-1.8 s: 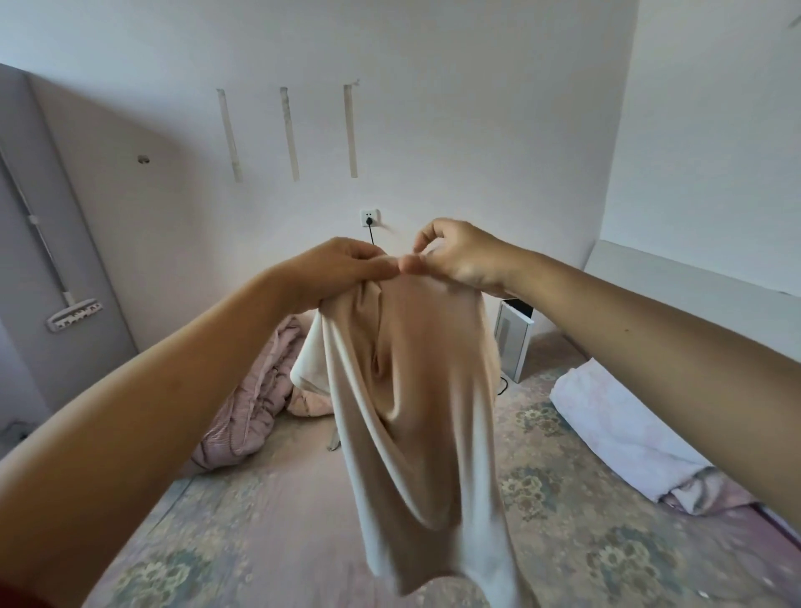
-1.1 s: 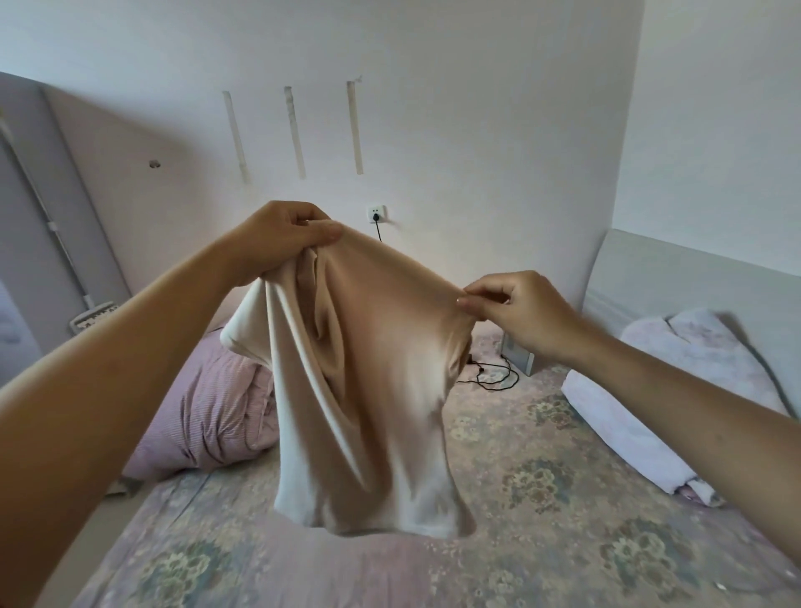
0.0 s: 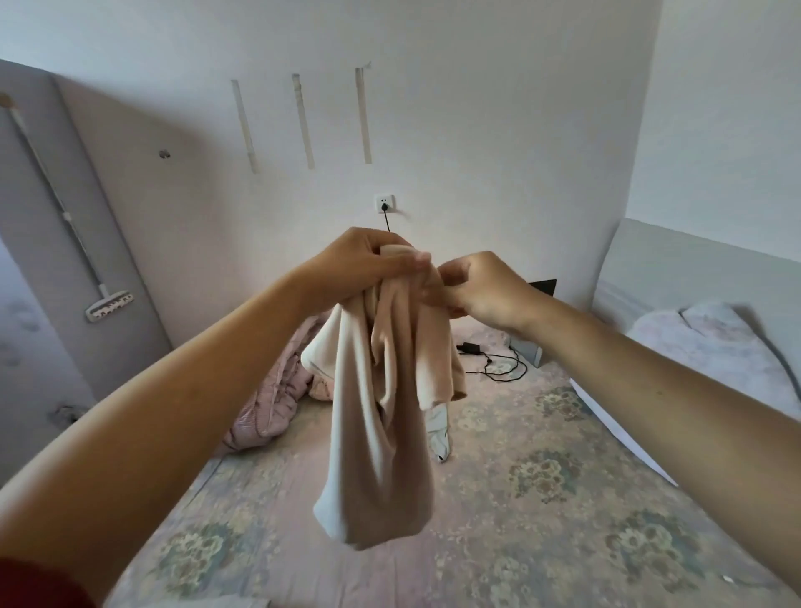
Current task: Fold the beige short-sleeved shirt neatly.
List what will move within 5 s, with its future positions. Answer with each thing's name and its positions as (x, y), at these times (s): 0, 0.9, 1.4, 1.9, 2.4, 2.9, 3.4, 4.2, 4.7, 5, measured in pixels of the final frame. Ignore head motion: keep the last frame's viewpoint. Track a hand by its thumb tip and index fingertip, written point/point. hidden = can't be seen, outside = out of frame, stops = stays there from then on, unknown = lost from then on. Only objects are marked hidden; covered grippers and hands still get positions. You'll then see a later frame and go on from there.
beige short-sleeved shirt: (382, 395) outside outside outside outside outside outside outside outside outside
left hand: (428, 262)/(425, 264) outside (409, 550)/(409, 553) (408, 550)/(402, 560) (441, 567)/(437, 553) (498, 588)/(494, 569) outside outside outside outside/(403, 606)
right hand: (418, 297)/(425, 299) (619, 593)/(618, 602) (531, 527)/(529, 534) (510, 539)/(515, 541) (541, 556)/(535, 547) (559, 546)/(556, 542) outside outside outside (526, 577)/(528, 581)

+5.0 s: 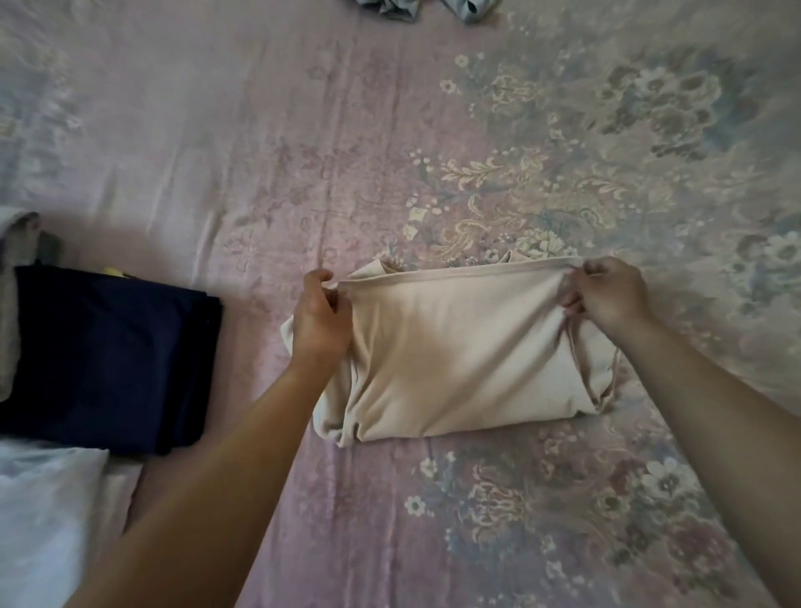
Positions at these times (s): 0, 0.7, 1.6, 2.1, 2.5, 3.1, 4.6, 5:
beige short-sleeved shirt: (457, 351) (445, 352) (472, 357) (517, 335) (490, 349) (494, 364) (531, 355) (525, 353)
left hand: (340, 290)/(330, 270) (282, 323)/(263, 322) (394, 330)/(398, 290) (504, 373)/(503, 323) (460, 281)/(464, 277) (495, 297)/(485, 265) (518, 296)/(581, 300) (487, 293)/(494, 292)
right hand: (574, 271)/(573, 276) (328, 433)/(342, 384) (409, 418)/(406, 427) (602, 385)/(621, 402) (512, 354)/(506, 335) (535, 432)/(534, 411) (535, 375)/(553, 378) (542, 376)/(554, 375)

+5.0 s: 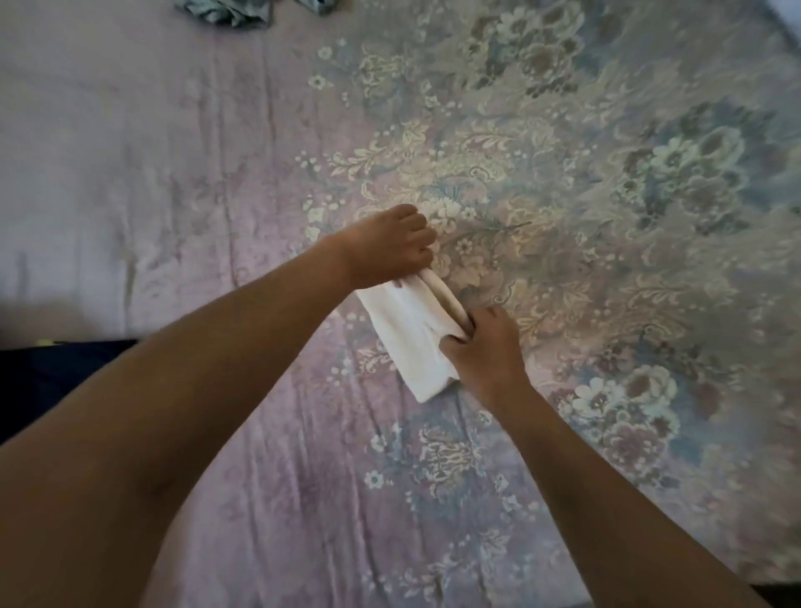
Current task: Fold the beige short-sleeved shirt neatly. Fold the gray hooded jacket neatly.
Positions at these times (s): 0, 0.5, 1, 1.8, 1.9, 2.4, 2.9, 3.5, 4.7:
beige short-sleeved shirt: (411, 323) (291, 389) (129, 605) outside outside outside outside outside outside
gray hooded jacket: (238, 11) (238, 11) (238, 11) (238, 11) (238, 11) (238, 11) (238, 11) (238, 11) outside
left hand: (389, 275)/(395, 272) (198, 435)/(198, 401) outside outside outside outside outside outside (232, 155)/(213, 126)
right hand: (451, 338)/(464, 334) (295, 407)/(288, 367) outside outside outside outside outside (90, 459)/(77, 393) (276, 49)/(258, 45)

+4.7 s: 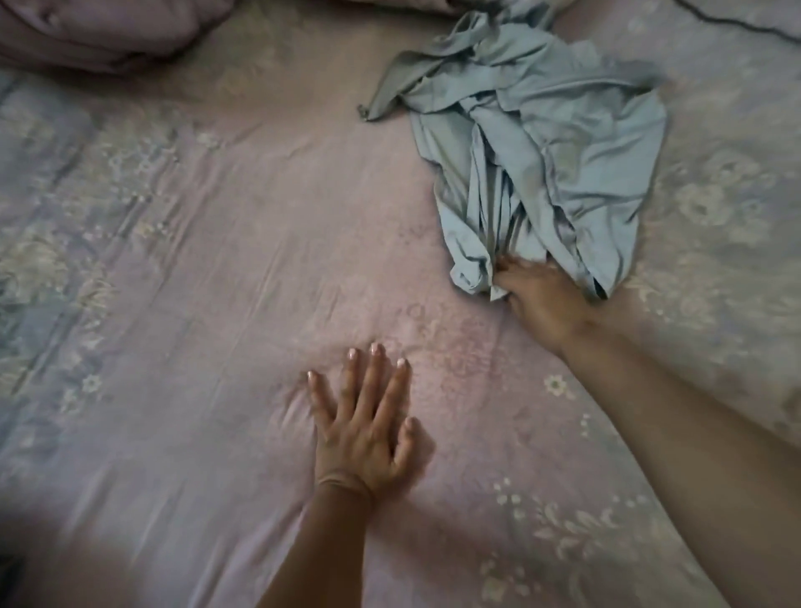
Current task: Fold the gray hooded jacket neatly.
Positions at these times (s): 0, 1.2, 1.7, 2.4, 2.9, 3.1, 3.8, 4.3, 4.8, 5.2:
left hand: (406, 420)/(396, 363) outside unknown

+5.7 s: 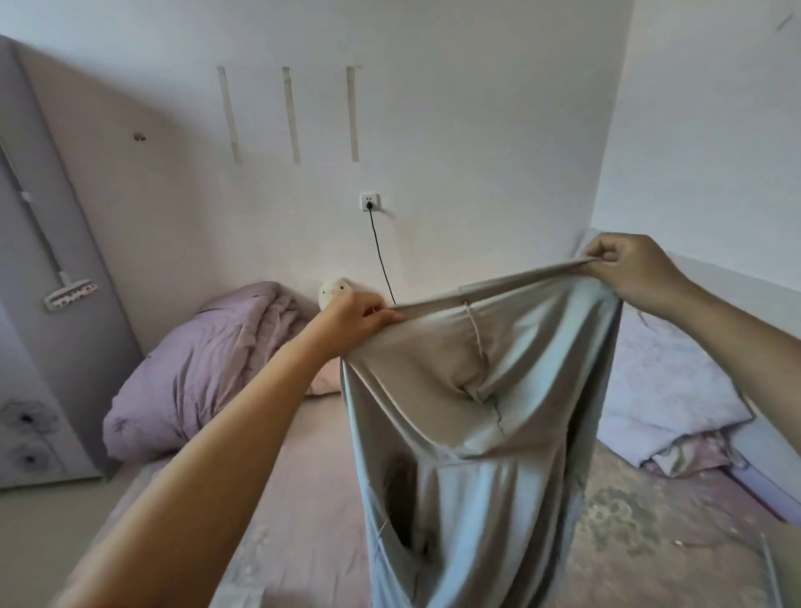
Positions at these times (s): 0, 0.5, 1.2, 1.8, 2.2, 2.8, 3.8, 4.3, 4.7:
gray hooded jacket: (476, 464) (473, 484) (448, 500) (434, 482) (435, 518) (434, 523) (433, 536) stops
left hand: (401, 315)/(380, 330) (407, 347)/(400, 346) (393, 414)/(393, 417) (407, 425)/(401, 407) (433, 535)/(427, 518) outside/(419, 607) (367, 607)/(352, 592) (377, 592)/(374, 590) outside/(457, 606)
right hand: (572, 267)/(581, 271) (540, 345)/(541, 347) (468, 401)/(463, 405) (440, 413)/(446, 397) (461, 531)/(463, 517) (526, 577)/(541, 585) outside/(464, 598) outside (490, 570)/(502, 571)

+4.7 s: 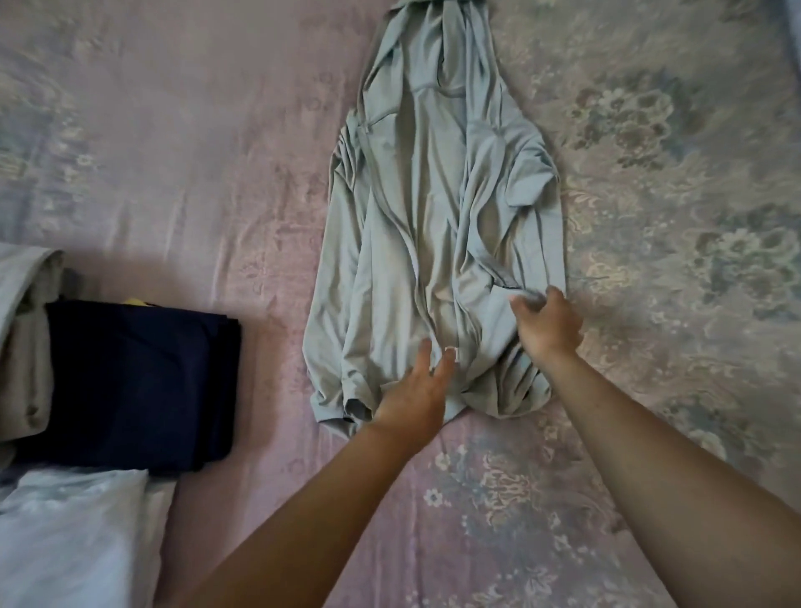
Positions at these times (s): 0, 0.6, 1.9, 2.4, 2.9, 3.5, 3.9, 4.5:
gray hooded jacket: (432, 226) (435, 231) (439, 255) (440, 285) (439, 329) (422, 382) (415, 399) (415, 407)
left hand: (422, 387)/(439, 342) (384, 434)/(406, 409) (427, 408)/(436, 415) (450, 425)/(447, 431) (456, 409)/(453, 412) (447, 399)/(447, 405) (438, 419)/(425, 419) (430, 416)/(427, 412)
right hand: (514, 299)/(533, 301) (506, 412)/(492, 393) (472, 412)/(473, 415) (476, 436)/(475, 431) (449, 417)/(467, 415) (439, 442)/(431, 438) (440, 435)/(432, 427) (424, 445)/(418, 447)

